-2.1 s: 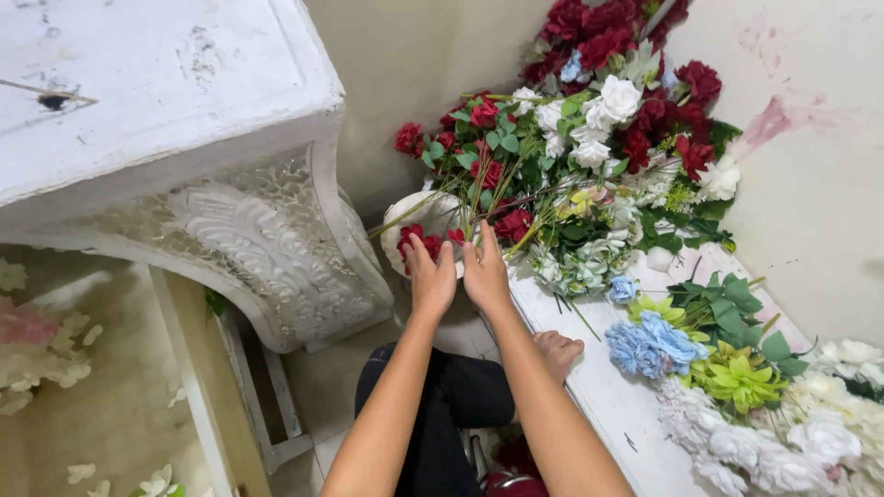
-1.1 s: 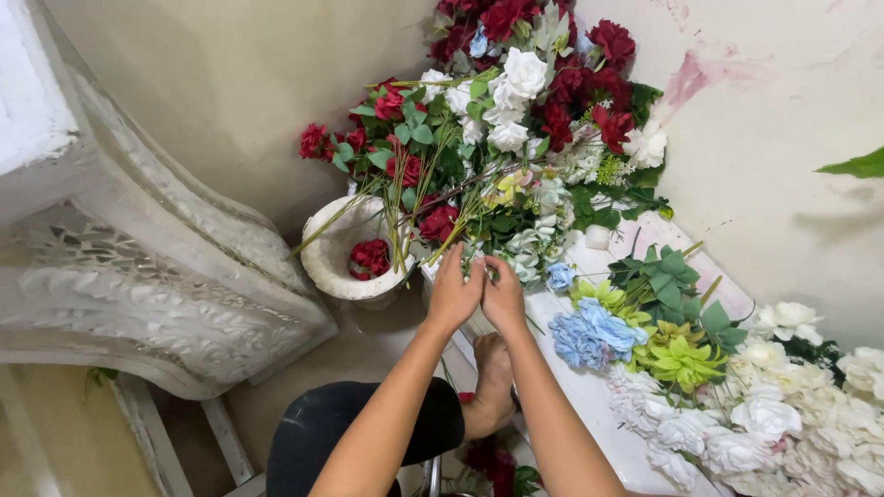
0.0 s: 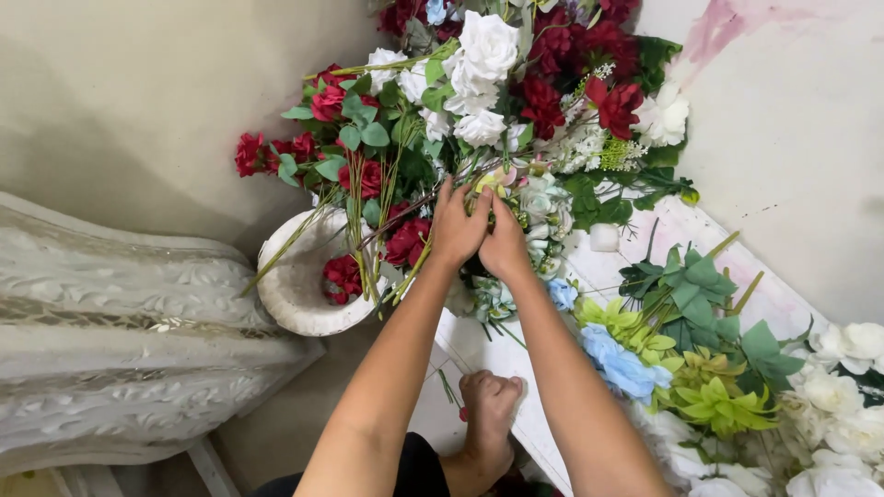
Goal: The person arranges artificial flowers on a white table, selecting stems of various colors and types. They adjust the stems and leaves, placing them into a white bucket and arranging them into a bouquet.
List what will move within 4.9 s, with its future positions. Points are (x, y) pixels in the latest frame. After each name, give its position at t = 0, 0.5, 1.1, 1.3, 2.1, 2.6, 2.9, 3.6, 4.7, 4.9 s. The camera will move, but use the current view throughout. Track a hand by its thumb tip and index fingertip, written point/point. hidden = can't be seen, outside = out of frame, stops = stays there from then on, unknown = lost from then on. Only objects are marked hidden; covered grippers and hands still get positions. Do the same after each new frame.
long-stemmed red rose spray with pale leaves: (529, 39) (525, 80) outside outside hidden hidden hidden hidden hidden hidden
left hand: (490, 188)/(471, 185) (540, 236)/(523, 215) (616, 458)/(618, 409) outside outside outside outside outside outside outside
right hand: (477, 219)/(489, 185) (528, 206)/(519, 198) (604, 336)/(617, 315) (709, 475)/(727, 459) outside outside outside outside outside outside

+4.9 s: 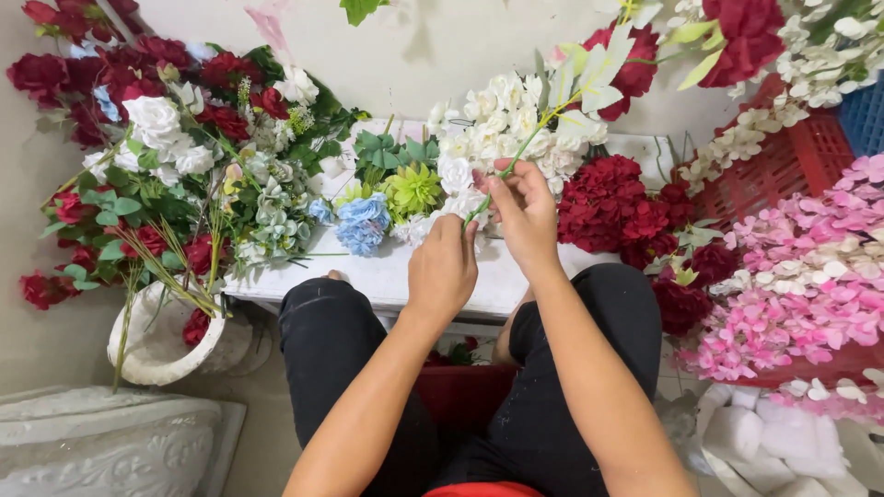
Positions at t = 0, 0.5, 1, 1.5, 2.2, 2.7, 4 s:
long-stemmed red rose spray with pale leaves: (544, 121) (543, 127) (524, 122) (489, 121) (491, 137) (433, 138) (392, 160)
left hand: (471, 226)/(464, 239) (465, 225)/(477, 249) (468, 224)/(468, 219) (448, 215)/(458, 223) (446, 209)/(464, 210) (433, 206)/(448, 210) (450, 204)/(440, 186)
right hand: (495, 181)/(498, 166) (498, 188)/(496, 168) (490, 189)/(493, 164) (491, 192)/(492, 190) (472, 234)/(464, 208) (444, 284)/(451, 221) (469, 224)/(466, 253)

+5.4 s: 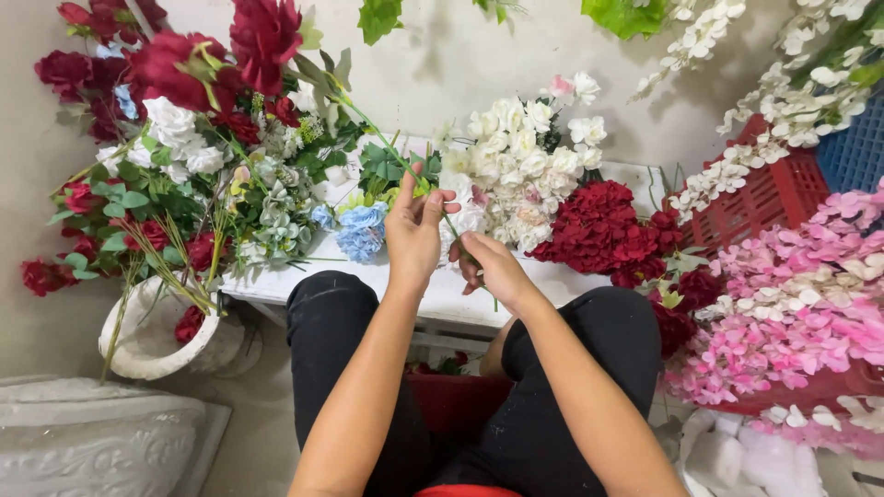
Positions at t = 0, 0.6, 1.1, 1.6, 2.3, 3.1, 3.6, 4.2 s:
long-stemmed red rose spray with pale leaves: (362, 116) (384, 118) (374, 94) (357, 160) (370, 201) (382, 201) (359, 200) (344, 207)
left hand: (434, 196)/(415, 162) (454, 212)/(444, 189) (452, 212)/(448, 193) (423, 199)/(409, 177) (469, 227)/(474, 235) (476, 232)/(468, 245) (479, 237)/(461, 249) (470, 232)/(452, 248)
right hand: (463, 236)/(451, 258) (466, 230)/(463, 258) (459, 233)/(455, 254) (484, 234)/(469, 237) (494, 233)/(482, 242) (506, 228)/(503, 246) (495, 232)/(493, 247) (487, 255)/(481, 248)

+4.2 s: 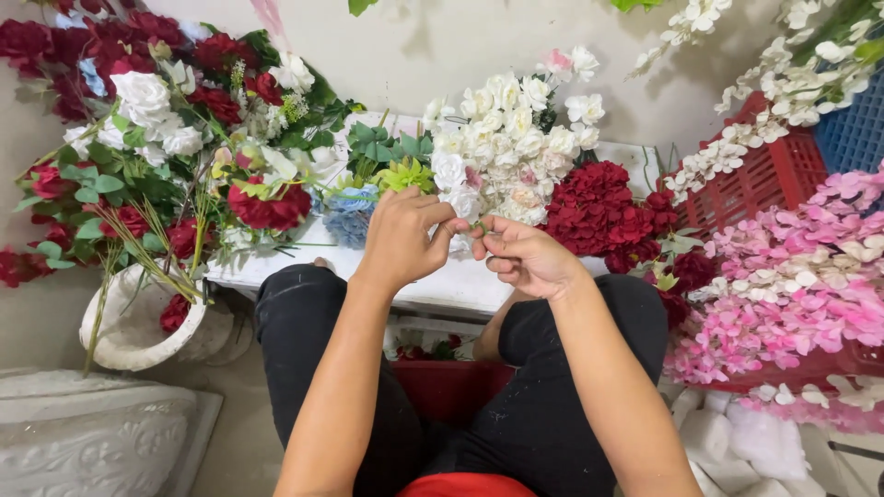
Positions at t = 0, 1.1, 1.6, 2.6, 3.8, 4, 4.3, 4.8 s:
long-stemmed red rose spray with pale leaves: (331, 192) (302, 229) (337, 245) (387, 271) (386, 279) (390, 280) (404, 282) (388, 289)
left hand: (466, 218)/(447, 234) (449, 216)/(436, 231) (457, 222)/(448, 242) (470, 204)/(478, 219) (468, 202)/(478, 229) (472, 203)/(482, 229) (482, 205)/(492, 230) (463, 197)/(476, 219)
right hand: (483, 241)/(476, 234) (485, 235)/(469, 235) (488, 227)/(477, 219) (491, 196)/(483, 200) (500, 198)/(490, 195) (501, 195)/(494, 193) (509, 190)/(500, 194) (491, 193)/(490, 182)

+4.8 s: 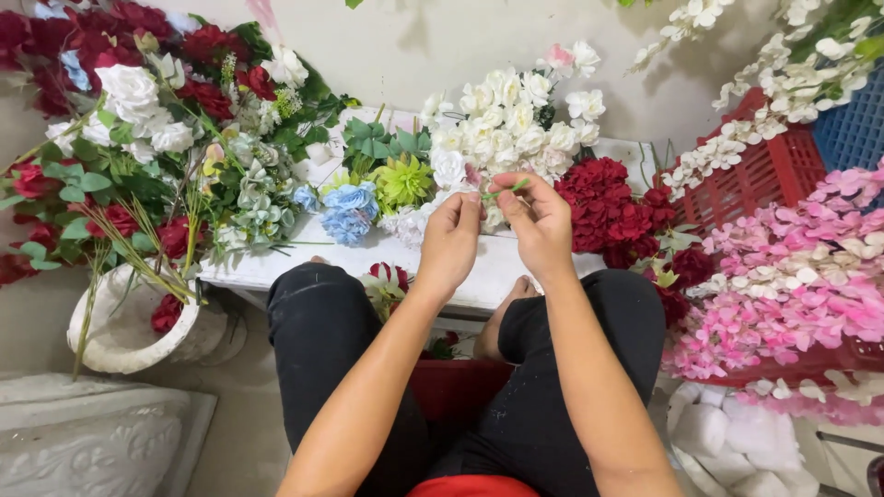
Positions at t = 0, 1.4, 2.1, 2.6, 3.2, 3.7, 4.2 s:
long-stemmed red rose spray with pale leaves: (395, 290) (414, 271) (323, 261) (319, 258) (320, 265) (329, 257) (333, 253)
left hand: (471, 196)/(484, 218) (503, 215)/(516, 207) (480, 233)/(496, 230) (482, 231)/(485, 236) (479, 245)/(490, 240) (483, 223)/(482, 225) (489, 205)/(488, 204)
right hand: (501, 191)/(499, 180) (509, 184)/(500, 188) (502, 203)/(492, 200) (493, 202)/(485, 194) (496, 203)/(490, 196) (513, 196)/(502, 189) (511, 188)/(506, 184)

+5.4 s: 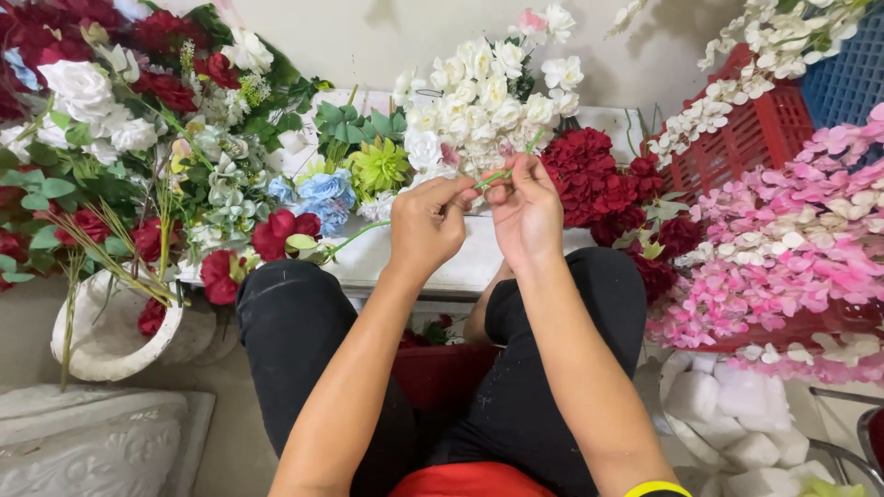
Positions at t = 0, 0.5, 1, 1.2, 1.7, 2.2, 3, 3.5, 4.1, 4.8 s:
long-stemmed red rose spray with pale leaves: (352, 237) (347, 231) (366, 244) (370, 236) (376, 239) (380, 241) (382, 249) (423, 208) (437, 194) (468, 212)
left hand: (470, 188)/(478, 187) (434, 180)/(441, 183) (461, 194)/(469, 192) (457, 200)/(474, 200) (465, 200)/(471, 198) (469, 199)/(477, 195) (447, 198)/(457, 196) (398, 157)/(398, 142) (428, 178)/(430, 168) (447, 211)/(452, 191)
right hand: (526, 155)/(511, 163) (536, 147)/(519, 150) (501, 162)/(486, 169) (509, 160)/(492, 176) (492, 166)/(482, 177) (503, 162)/(486, 175) (541, 142)/(524, 141) (432, 233)/(428, 217) (450, 207)/(442, 193) (467, 188)/(462, 189)

